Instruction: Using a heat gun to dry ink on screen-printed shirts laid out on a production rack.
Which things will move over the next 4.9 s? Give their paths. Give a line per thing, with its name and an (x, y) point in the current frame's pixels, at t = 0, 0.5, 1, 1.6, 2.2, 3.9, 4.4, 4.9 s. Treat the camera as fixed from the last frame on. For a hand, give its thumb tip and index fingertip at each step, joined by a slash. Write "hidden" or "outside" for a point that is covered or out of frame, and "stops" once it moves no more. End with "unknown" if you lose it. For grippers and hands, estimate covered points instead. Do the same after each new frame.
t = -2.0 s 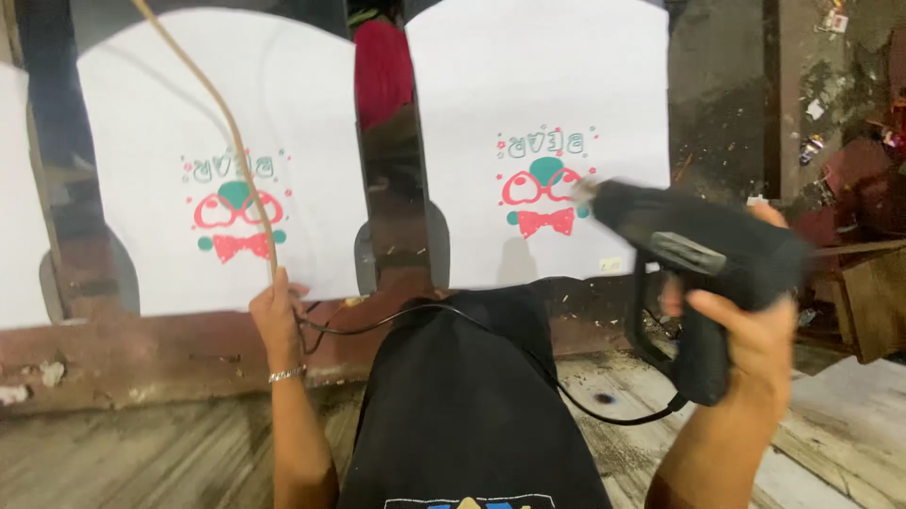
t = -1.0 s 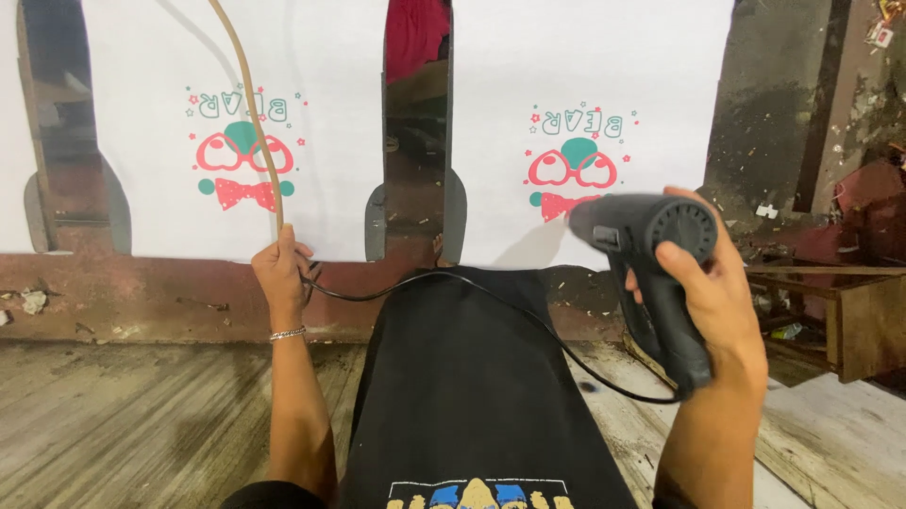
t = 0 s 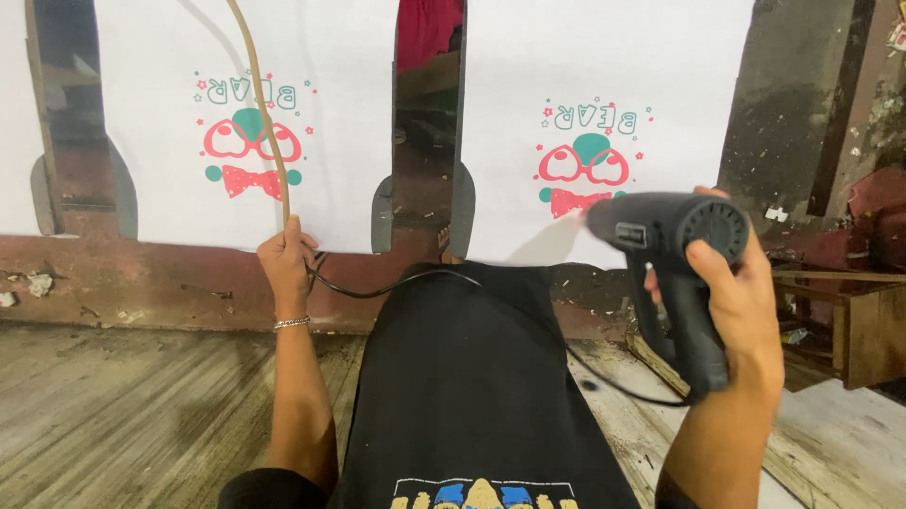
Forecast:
black heat gun: (679, 259) (674, 240) (717, 257) (633, 189) (631, 196) hidden (651, 168) (627, 124)
tan power cable: (265, 110) (272, 118) (262, 112) (275, 129) (274, 130) (279, 131) (276, 138) (273, 137)
right hand: (687, 244)/(698, 195) (691, 223)/(695, 186) (732, 239)/(753, 201) (646, 171)/(659, 126) (634, 176)/(639, 129) unknown

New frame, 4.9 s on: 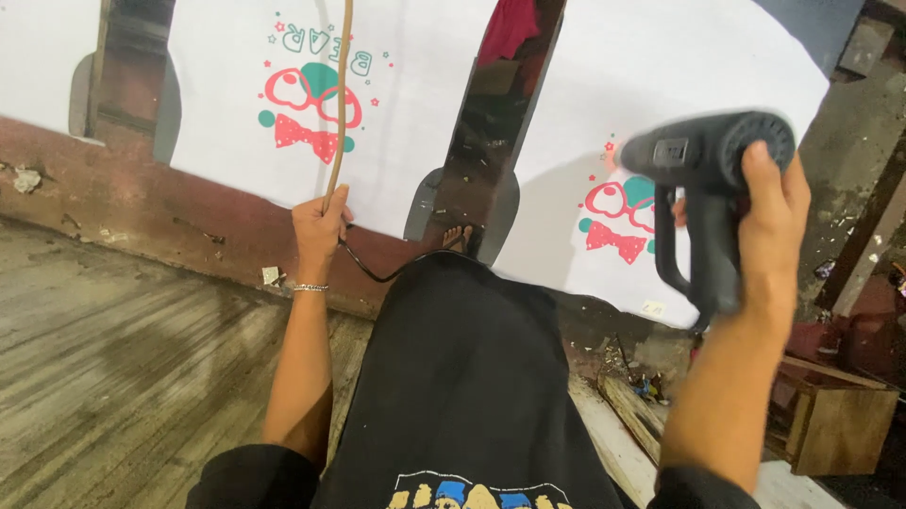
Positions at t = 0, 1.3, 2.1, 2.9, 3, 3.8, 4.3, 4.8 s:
black heat gun: (709, 184) (799, 243) (783, 229) (766, 221) (749, 201) (217, 138) (189, 134) (187, 119)
tan power cable: (341, 102) (338, 73) (337, 77) (317, 103) (269, 118) outside (22, 2) (33, 7)
left hand: (345, 187)/(352, 223) (341, 187)/(353, 225) (342, 186)/(354, 221) (316, 205)/(330, 237) (263, 214)/(276, 214) outside (12, 98)/(18, 104) (20, 104)/(25, 104)
right hand: (747, 149)/(730, 150) (851, 226)/(826, 219) (835, 199)/(812, 176) (846, 202)/(785, 183) (840, 215)/(830, 189) (202, 88)/(245, 70) (170, 95)/(230, 78) (166, 88)/(238, 75)

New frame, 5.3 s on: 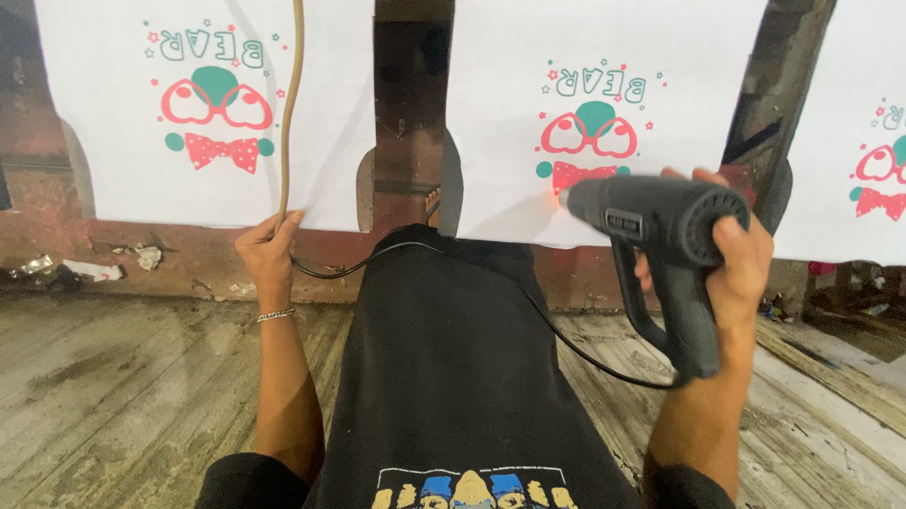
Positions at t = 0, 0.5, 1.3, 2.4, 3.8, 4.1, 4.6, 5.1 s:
black heat gun: (668, 243) (721, 237) (636, 188) (643, 137) (723, 184) (736, 185) (733, 175) (764, 183)
tan power cable: (289, 107) (289, 104) (294, 104) (293, 107) (293, 89) (293, 92) (284, 98) (298, 91)
right hand: (720, 218)/(700, 176) (776, 214)/(747, 176) (679, 158)/(657, 121) (690, 97)/(668, 97) (787, 138)/(761, 134) (796, 147)/(768, 129) (814, 152)/(784, 162) (833, 149)/(809, 140)

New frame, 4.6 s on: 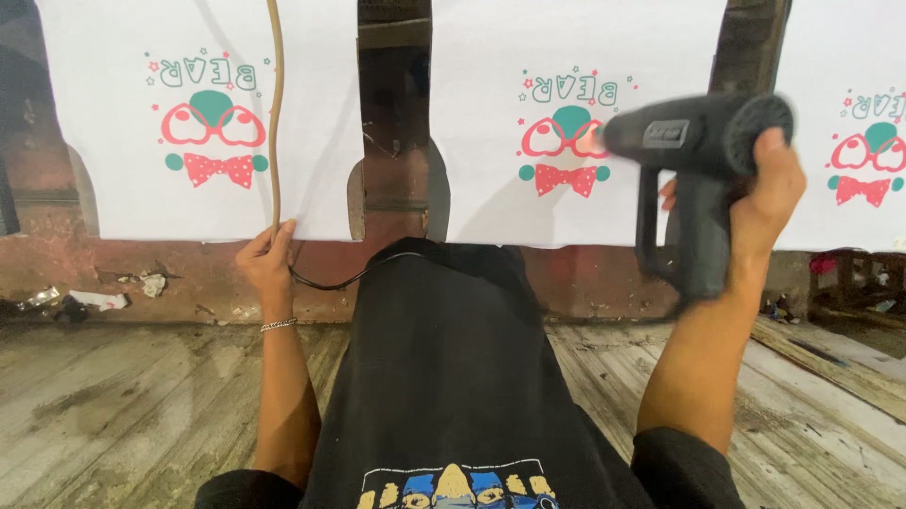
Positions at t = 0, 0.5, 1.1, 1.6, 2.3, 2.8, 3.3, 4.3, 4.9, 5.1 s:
black heat gun: (702, 164) (732, 169) (758, 99) (714, 85) (645, 86) (610, 69) (641, 79) (89, 189) (60, 189) (40, 219)
tan power cable: (275, 116) (288, 109) (291, 112) (287, 120) (283, 126) (283, 140) (250, 127) outside outside outside
left hand: (293, 221)/(294, 241) (301, 224)/(298, 222) (311, 222)/(309, 221) (309, 219)/(312, 229) (307, 218)/(312, 227) (308, 219)/(307, 219) (263, 236)/(262, 249) outside outside outside
right hand: (774, 136)/(749, 148) (791, 131)/(770, 126) (824, 56)/(820, 92) (774, 32)/(747, 39) (682, 37)/(652, 13) (629, 28)/(607, 7) (707, 28)/outside (38, 160)/(118, 126) (5, 158)/(97, 124) outside/(83, 140)

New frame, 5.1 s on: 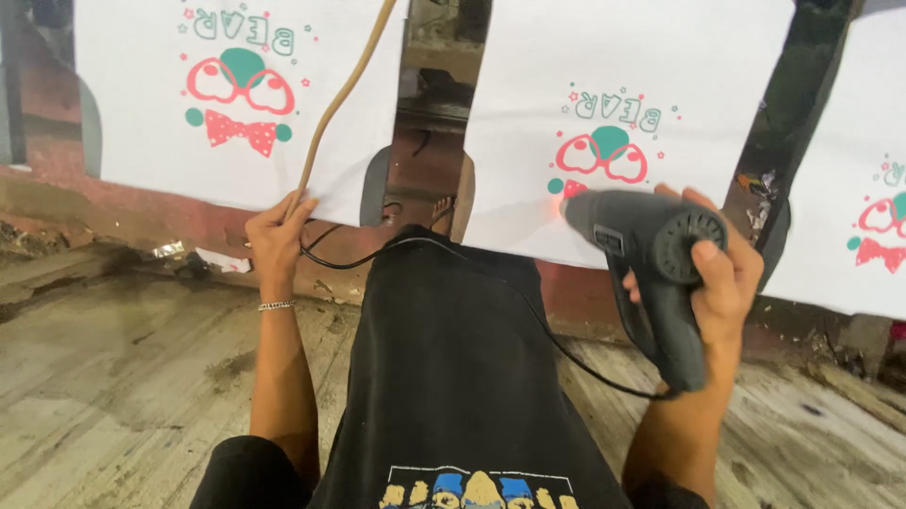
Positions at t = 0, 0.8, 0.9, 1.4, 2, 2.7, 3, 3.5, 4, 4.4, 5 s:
black heat gun: (654, 259) (713, 262) (668, 274) (654, 201) (642, 194) (673, 177) (690, 197) (739, 173) (721, 229) (717, 231) (731, 193)
tan power cable: (334, 105) (329, 100) (336, 100) (344, 93) (345, 92) (346, 89) (353, 79) outside (368, 18) (368, 26) (372, 47)
right hand: (700, 235)/(686, 189) (764, 247)/(742, 216) (720, 256)/(702, 213) (712, 182)/(696, 139) (686, 160)/(668, 127) (736, 145)/(710, 145) (753, 180)/(746, 159) (760, 169)/(772, 129) (782, 204)/(761, 214) (792, 212)/(779, 205) (795, 163)/(785, 148)

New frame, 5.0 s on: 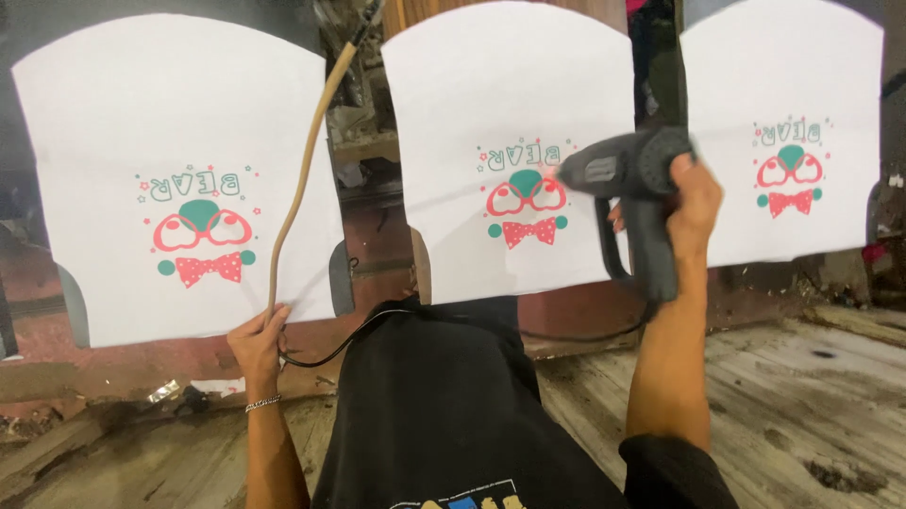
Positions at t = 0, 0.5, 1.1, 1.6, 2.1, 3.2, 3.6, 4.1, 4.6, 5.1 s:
black heat gun: (637, 191) (613, 139) (552, 163) (654, 145) (568, 139) (125, 327) (151, 289) (179, 312) (157, 331) (192, 300)
tan power cable: (306, 163) (305, 164) (308, 169) (316, 175) (326, 150) outside outside outside outside outside
left hand: (287, 305)/(278, 301) (289, 305)/(279, 300) (290, 302)/(280, 297) (295, 304)/(293, 319) (218, 367)/(210, 361) outside outside outside outside outside
right hand: (673, 154)/(662, 144) (652, 118)/(644, 99) (588, 120)/(557, 99) (710, 111)/(669, 122) (607, 147)/(623, 115) (78, 306)/(136, 253) (124, 278)/(154, 230) (148, 294)/(183, 236) (121, 301)/(175, 268) (179, 288)/(211, 275)

